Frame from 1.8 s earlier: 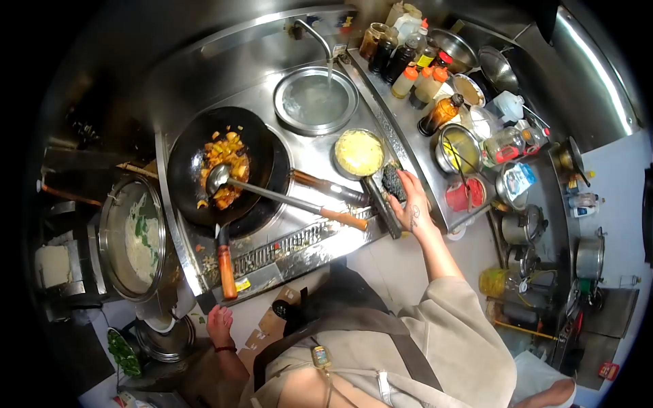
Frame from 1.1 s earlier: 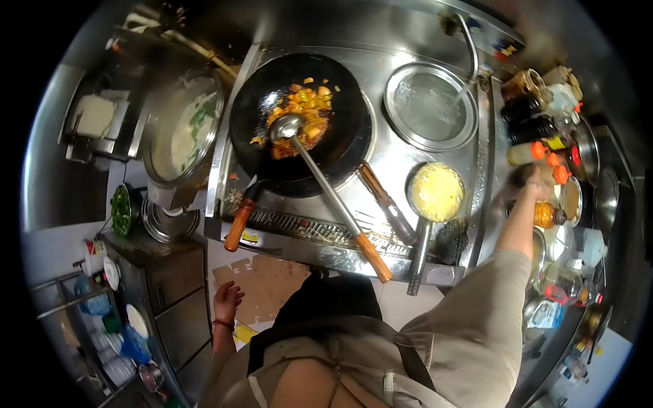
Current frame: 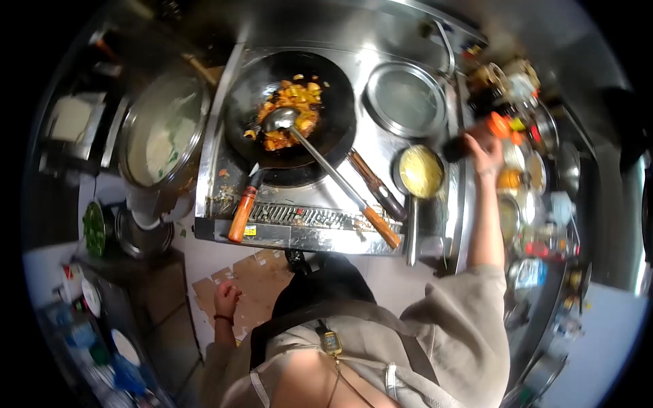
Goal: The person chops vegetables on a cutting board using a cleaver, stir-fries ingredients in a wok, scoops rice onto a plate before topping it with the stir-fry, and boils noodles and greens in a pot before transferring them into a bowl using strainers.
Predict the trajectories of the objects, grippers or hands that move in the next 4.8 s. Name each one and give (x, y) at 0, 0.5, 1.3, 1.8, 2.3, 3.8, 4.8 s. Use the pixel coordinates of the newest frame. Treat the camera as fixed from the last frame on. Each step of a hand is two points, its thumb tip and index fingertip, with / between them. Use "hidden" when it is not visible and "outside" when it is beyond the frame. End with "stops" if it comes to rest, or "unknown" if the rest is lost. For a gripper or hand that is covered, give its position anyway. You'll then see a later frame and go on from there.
black wok with wooden handle: (290, 110) (287, 111) (280, 117) (152, 223) (105, 340) (111, 351) (100, 359)
long ladle with wooden grip: (326, 169) (326, 169) (317, 172) (192, 205) (121, 316) (120, 326) (110, 325)
orange-capped squeeze bottle of dark sauce: (474, 138) (510, 155) stops
left hand: (233, 286)/(231, 280) (237, 212)/(251, 214) (249, 238)/(247, 238) (200, 373)/(200, 370) (146, 390)/(144, 388) (140, 383)/(137, 382) (135, 388)/(133, 387)
right hand: (468, 138)/(481, 134) (451, 156)/(462, 148) (322, 235)/(327, 242) (233, 323)/(228, 307) (131, 350)/(126, 344) (121, 353)/(116, 348) (110, 348)/(105, 345)

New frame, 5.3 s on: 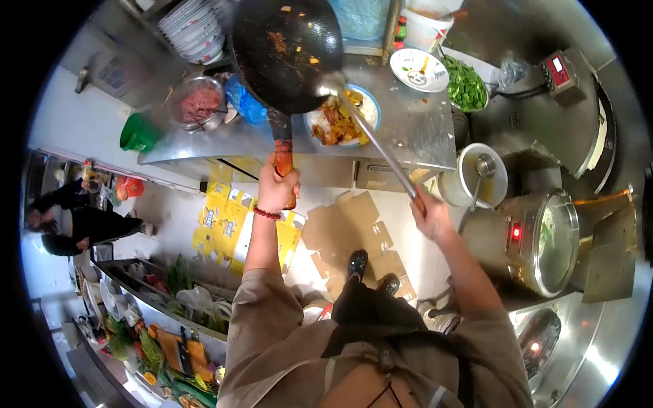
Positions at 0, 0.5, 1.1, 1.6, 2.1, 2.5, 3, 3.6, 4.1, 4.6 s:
black wok with wooden handle: (287, 51) (293, 44) (535, 280) (539, 350) (542, 338) stops
long ladle with wooden grip: (371, 138) (387, 145) (504, 308) (532, 362) stops
steel saucepan of shredded potato: (502, 402) (502, 402) (502, 402) outside (533, 404) (550, 381) (559, 374) (544, 390) (530, 398) (540, 396)
left hand: (298, 173)/(292, 161) (303, 171)/(296, 155) (486, 365)/(492, 355) (522, 389)/(522, 386) (543, 401)/(551, 396) (550, 387)/(560, 371) (562, 369)/(564, 355) (540, 401)/(547, 389) outside (543, 396)/(550, 386)
right hand: (414, 200)/(411, 186) (434, 226)/(436, 207) (508, 378)/(505, 366) outside outside (522, 403)/(522, 402) outside outside stops

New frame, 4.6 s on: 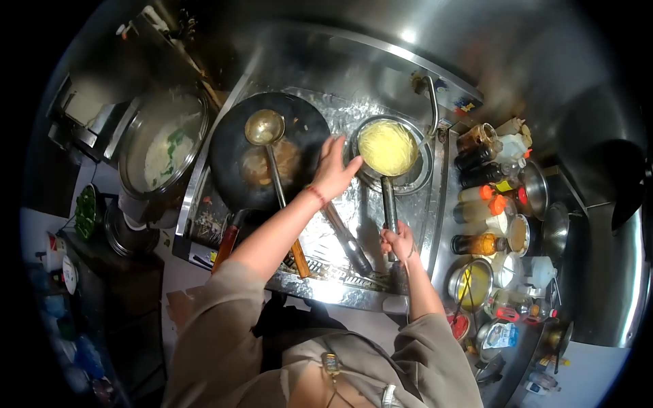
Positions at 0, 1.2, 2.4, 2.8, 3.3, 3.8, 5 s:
black wok with wooden handle: (270, 151) (270, 151) (270, 151) (270, 151) (270, 151) (271, 144) (286, 144)
long ladle with wooden grip: (278, 186) (278, 186) (278, 186) (278, 186) (236, 224) (222, 224) (199, 229)
steel saucepan of shredded potato: (388, 149) (307, 124) (402, 229) (406, 233) stops
bamboo wok brush: (345, 238) (345, 238) (345, 238) (342, 236) (316, 200) (278, 188) (269, 205)
left hand: (358, 160)/(342, 137) (293, 118)/(268, 105) (415, 237)/(424, 221) (288, 251)/(282, 237) (218, 282)/(220, 278) (185, 267)/(189, 267) (216, 270)/(216, 258)
right hand: (384, 232)/(386, 231) (295, 250)/(308, 241) (380, 299)/(381, 297) (353, 265)/(360, 251) (315, 235)/(327, 211) (280, 199)/(282, 188) (260, 205)/(265, 193)

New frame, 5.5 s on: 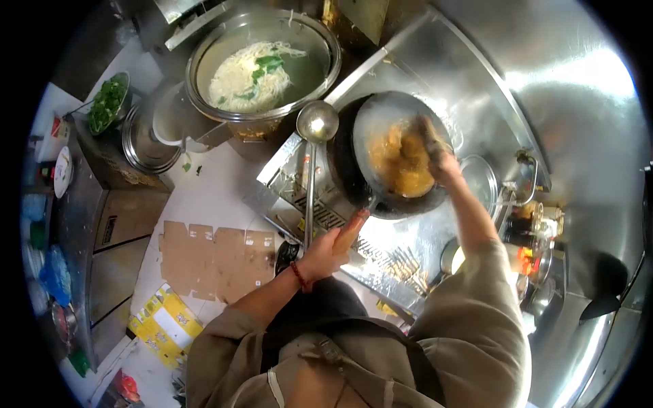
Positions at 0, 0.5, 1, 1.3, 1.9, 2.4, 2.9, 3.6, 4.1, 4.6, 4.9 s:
black wok with wooden handle: (403, 148) (404, 149) (402, 149) (400, 151) (404, 150) (418, 153) (439, 156) (448, 179) (434, 160) (404, 154) (404, 154)
long ladle with wooden grip: (310, 189) (312, 185) (312, 192) (312, 190) (318, 187) (331, 209) (361, 224) (367, 232) (344, 221) (314, 192) (401, 248)
bamboo wok brush: (433, 141) (392, 145) (409, 184) (395, 162) (454, 144) (450, 243) (431, 183) (439, 205) (440, 246) stops
left hand: (350, 254)/(348, 238) (351, 253)/(351, 241) (351, 255)/(351, 239) (349, 253)/(349, 239) (362, 235)/(364, 235) (382, 271)/(382, 262) (391, 279)/(399, 258) (387, 284)/(395, 270) (372, 274)/(377, 261) (373, 241)/(371, 218) (429, 198)/(438, 168)
right hand: (420, 162)/(426, 158) (396, 137)/(393, 132) (413, 192)/(410, 174) (390, 160)/(390, 157) (466, 163)/(459, 143) (460, 274)/(462, 258) (456, 216)/(453, 199) (462, 233)/(456, 222) (406, 278)/(420, 271) (308, 276)/(308, 282) (410, 339)/(408, 331)

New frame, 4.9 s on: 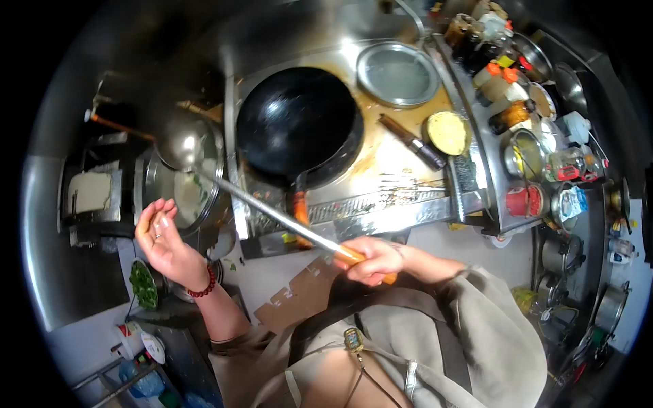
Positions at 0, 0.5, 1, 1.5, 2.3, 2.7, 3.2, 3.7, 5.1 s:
long ladle with wooden grip: (270, 212) (565, 90) (545, 74) (553, 80) (388, 109) hidden hidden hidden (304, 155)
curved steel faucet spout: (412, 15) (400, 11) (346, 3) (346, 3) hidden hidden hidden hidden hidden
left hand: (167, 214)/(158, 200) (427, 19)/(410, 1) outside (200, 153)/(171, 130) (266, 364)/(247, 363) outside outside unknown
right hand: (356, 271)/(348, 266) (578, 131)/(577, 128) (555, 82)/(557, 84) (567, 89)/(570, 92) (421, 221)/(418, 218) (208, 303)/(213, 299) (194, 401)/(194, 397) outside/(223, 407) (237, 363)/(232, 361)

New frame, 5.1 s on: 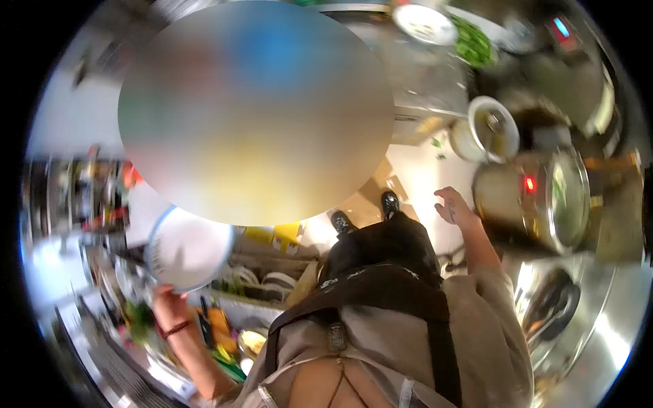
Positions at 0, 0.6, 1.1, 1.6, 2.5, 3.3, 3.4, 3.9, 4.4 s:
white bowl with blue rim: (190, 247) (390, 72) (414, 65) (414, 65) (414, 65) (414, 65) (414, 65) (414, 65) hidden
all-steel soup ladle: (494, 122) (494, 122) (494, 122) (486, 119) (517, 116) (565, 150) (567, 156) (576, 167) (573, 171)
mesh strainer with steel handle: hidden hidden (499, 130) (515, 126) (583, 204) (571, 188) (575, 191) (590, 206) (598, 207)
left hand: (166, 290)/(163, 278) (379, 103)/(376, 101) (485, 155)/(480, 160) (473, 131)/(472, 125) (511, 116)/(514, 121) (574, 160)/(569, 161) (575, 161)/(570, 163) (578, 158)/(576, 160) (575, 165)/(574, 164)
right hand: (436, 206)/(436, 194) (496, 227)/(494, 225) (498, 142)/(499, 143) (499, 134)/(499, 134) (564, 223)/(562, 227) (554, 206)/(553, 206) (557, 209)/(556, 208) (567, 230)/(565, 231) (585, 237)/(583, 237)

